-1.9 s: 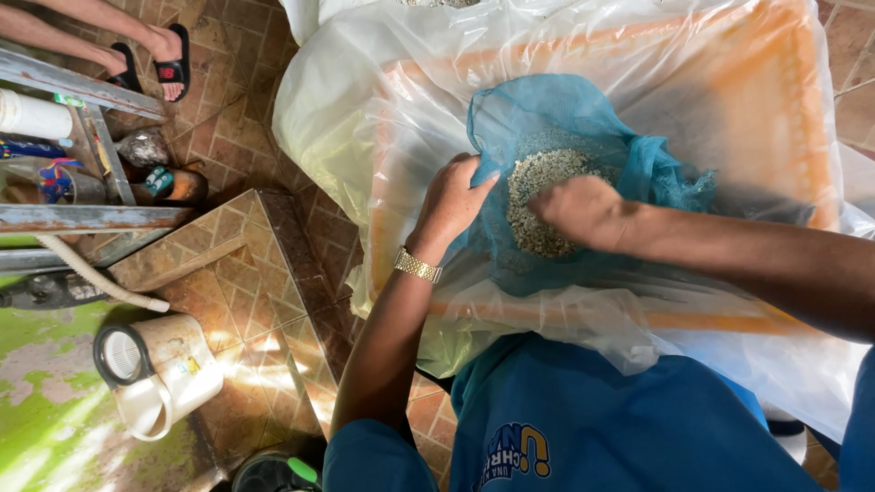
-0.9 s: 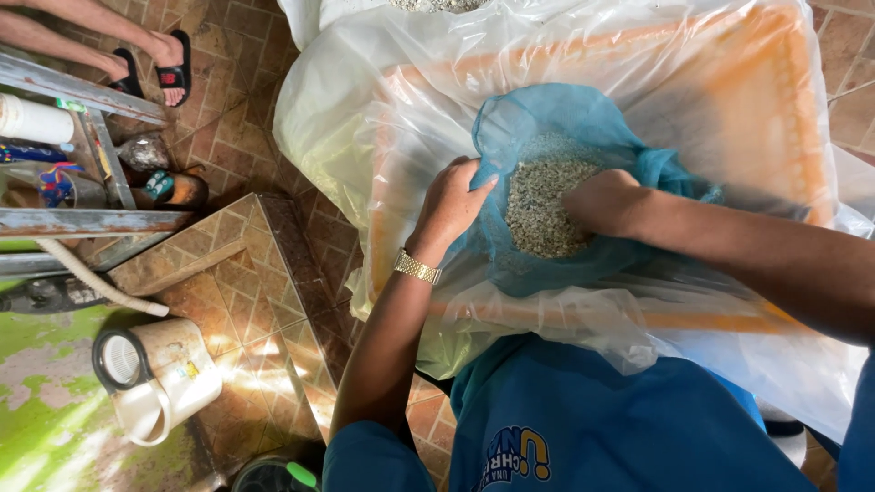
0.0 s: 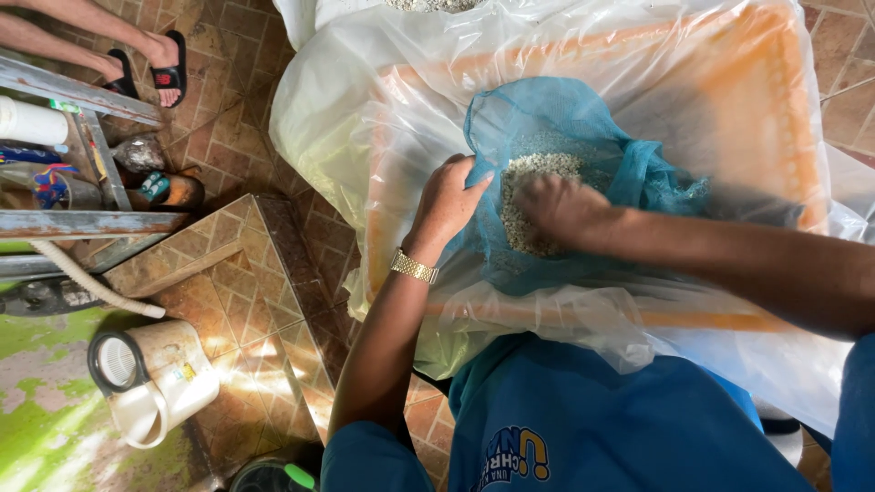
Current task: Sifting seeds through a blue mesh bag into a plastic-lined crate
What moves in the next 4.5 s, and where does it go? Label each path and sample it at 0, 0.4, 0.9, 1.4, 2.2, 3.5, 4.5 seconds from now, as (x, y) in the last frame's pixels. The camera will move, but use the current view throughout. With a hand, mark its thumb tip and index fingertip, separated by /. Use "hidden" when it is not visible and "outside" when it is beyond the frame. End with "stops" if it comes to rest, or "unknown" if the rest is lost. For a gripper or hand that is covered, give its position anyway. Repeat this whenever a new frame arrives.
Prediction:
left hand: (493, 174)/(484, 178) (490, 173)/(482, 183) (492, 174)/(481, 180) (490, 173)/(483, 179) (490, 174)/(483, 181) (489, 175)/(481, 175) (479, 189)/(474, 192)
right hand: (524, 233)/(528, 198) (549, 186)/(559, 190) (543, 177)/(537, 169) (531, 190)/(551, 179) (537, 191)/(535, 198) (523, 48)/(508, 37) outside

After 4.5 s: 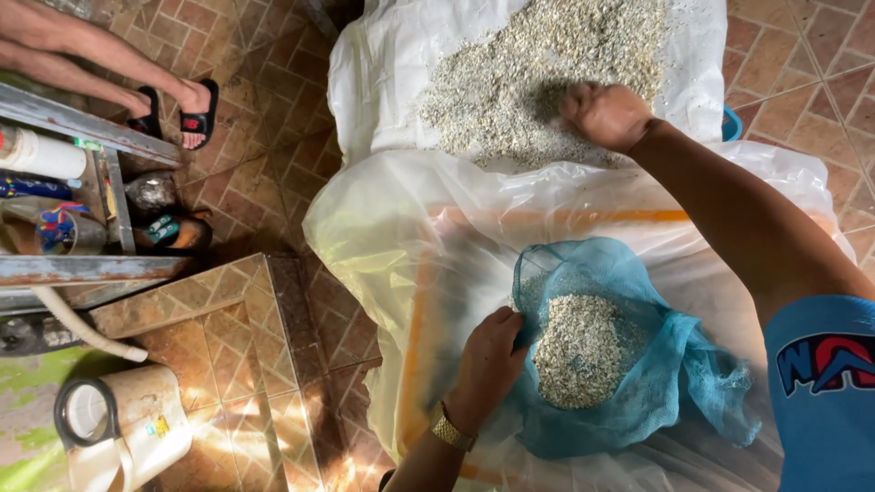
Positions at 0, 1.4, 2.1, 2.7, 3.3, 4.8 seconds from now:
blue mesh bag: (612, 347) (613, 348) (610, 348) (617, 364) stops
small heap of pale seeds: (581, 350) (597, 361) (597, 363) (592, 370) (599, 375) (586, 361)
left hand: (525, 340)/(521, 345) (547, 346)/(536, 332) (542, 346)/(532, 345) (542, 348)/(533, 337) (542, 345)/(527, 349) (540, 347)/(535, 345)
right hand: (558, 112)/(568, 113) (607, 286)/(611, 291) (601, 292)/(618, 301) (579, 336)/(570, 327) (613, 323)/(594, 327) (561, 364)/(572, 362)

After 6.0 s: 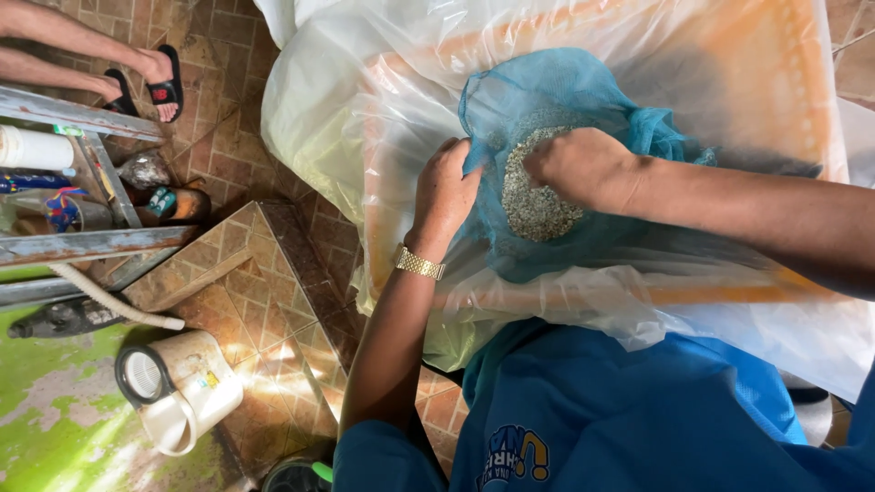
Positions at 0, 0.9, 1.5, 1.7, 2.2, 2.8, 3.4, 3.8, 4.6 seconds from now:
blue mesh bag: (558, 160) (562, 164) (570, 170) (564, 166) (554, 125) (530, 130) (575, 116) (546, 134) (554, 138)
small heap of pale seeds: (544, 186) (547, 190) (555, 188) (552, 185) (534, 140) (500, 134) (548, 127) (510, 154) (535, 162)
left hand: (483, 160)/(477, 157) (484, 160)/(477, 154) (515, 207)/(481, 162) (478, 217)/(477, 195) (443, 172)/(445, 146) (421, 147)/(428, 128) (463, 176)/(465, 158) (449, 144)/(460, 141) (459, 147)/(467, 153)
right hand: (551, 172)/(551, 182) (534, 153)/(532, 157) (604, 144)/(632, 89) (621, 140)/(629, 117) (628, 95)/(616, 79) (624, 87)/(623, 92) (673, 63)/(639, 47) (622, 104)/(597, 90) (624, 115)/(601, 104)

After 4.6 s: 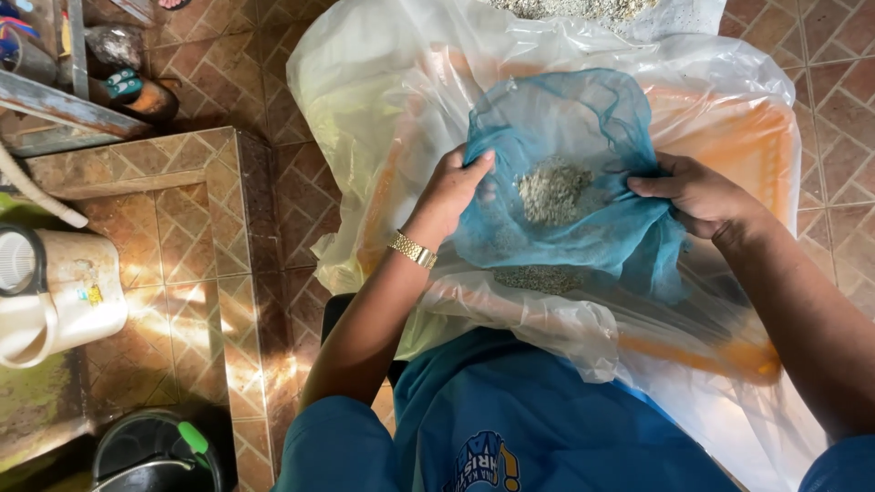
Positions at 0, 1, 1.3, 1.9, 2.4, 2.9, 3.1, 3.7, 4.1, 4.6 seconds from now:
small heap of pale seeds: (554, 193) (554, 189) (555, 183) (561, 186) (557, 186) (555, 187) (557, 177) (569, 177) (554, 181) (557, 173)
left hand: (492, 153)/(495, 162) (493, 159)/(503, 157) (490, 157)/(507, 152) (490, 157)/(505, 154) (489, 158)/(506, 153) (487, 156)/(505, 150) stops
right hand: (632, 186)/(615, 171) (642, 186)/(617, 167) (644, 181)/(620, 159) (642, 182)/(619, 158) (640, 179)/(615, 157) (643, 177)/(625, 157) (651, 171)/(636, 152) (656, 169)/(627, 147) (649, 180)/(623, 154) (655, 178)/(628, 150)

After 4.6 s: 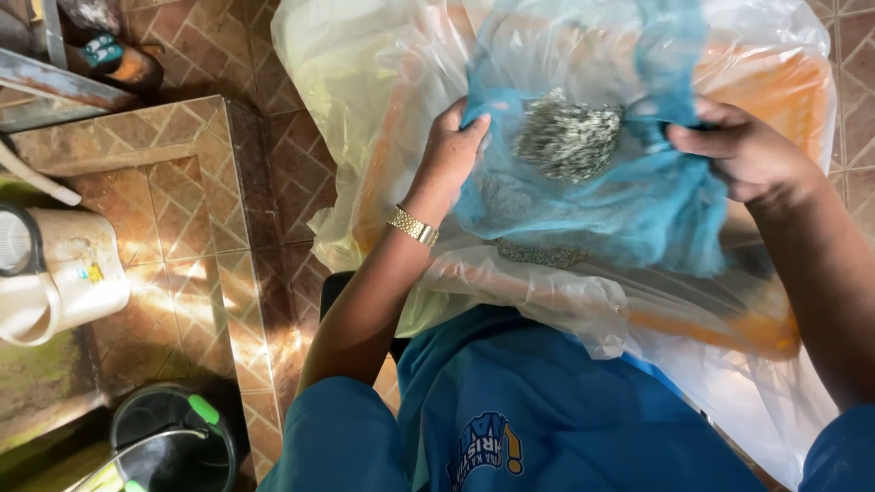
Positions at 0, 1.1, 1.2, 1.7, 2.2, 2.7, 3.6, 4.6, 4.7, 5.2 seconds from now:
blue mesh bag: (588, 139) (581, 146) (580, 143) (581, 142) (588, 147) (573, 140) stops
small heap of pale seeds: (567, 139) (547, 150) (541, 155) (550, 149) (553, 157) (564, 160) (579, 156) (587, 146) stops
left hand: (486, 119)/(505, 109) (489, 120)/(505, 115) (489, 120)/(504, 114) (489, 120)/(507, 111) (479, 128)/(484, 133) (508, 113)/(531, 103) (510, 120)/(540, 99) (506, 121)/(535, 95) stops
right hand: (675, 143)/(645, 112) (673, 153)/(645, 131) (668, 156)/(638, 139) (669, 138)/(641, 110) (671, 144)/(639, 117) (641, 154)/(618, 141) stops

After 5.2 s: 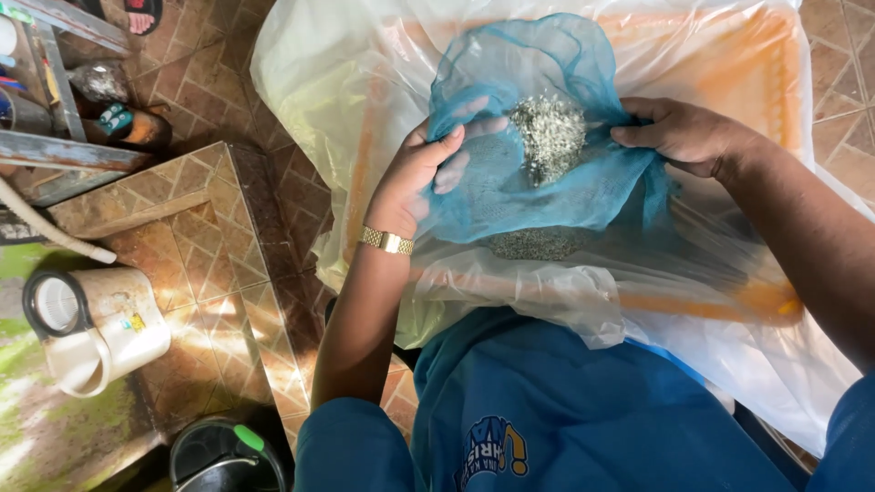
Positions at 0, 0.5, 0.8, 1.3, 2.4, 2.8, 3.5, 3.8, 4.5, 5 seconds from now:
blue mesh bag: (539, 134) (538, 138) (536, 133) (535, 137) (535, 140) (539, 117) (564, 116) (556, 116) (554, 127) (541, 136)
small heap of pale seeds: (550, 138) (548, 139) (549, 138) (546, 141) (539, 147) (538, 111) (549, 96) (539, 97) (526, 119) (514, 139)
left hand: (464, 128)/(486, 100) (465, 131)/(488, 101) (461, 130)/(485, 100) (461, 131)/(484, 103) (459, 132)/(480, 111) (431, 110)/(441, 99) (440, 113)/(432, 124) (440, 114)/(434, 125) (445, 117)/(447, 114) (448, 119)/(455, 110)
right hand: (611, 138)/(591, 126) (612, 138)/(592, 129) (611, 139)/(590, 125) (612, 136)/(594, 129) (613, 131)/(595, 123) (645, 103)/(633, 86) (675, 62)/(664, 66) (666, 66)/(644, 66) (658, 85)/(622, 70) (641, 121)/(607, 109)

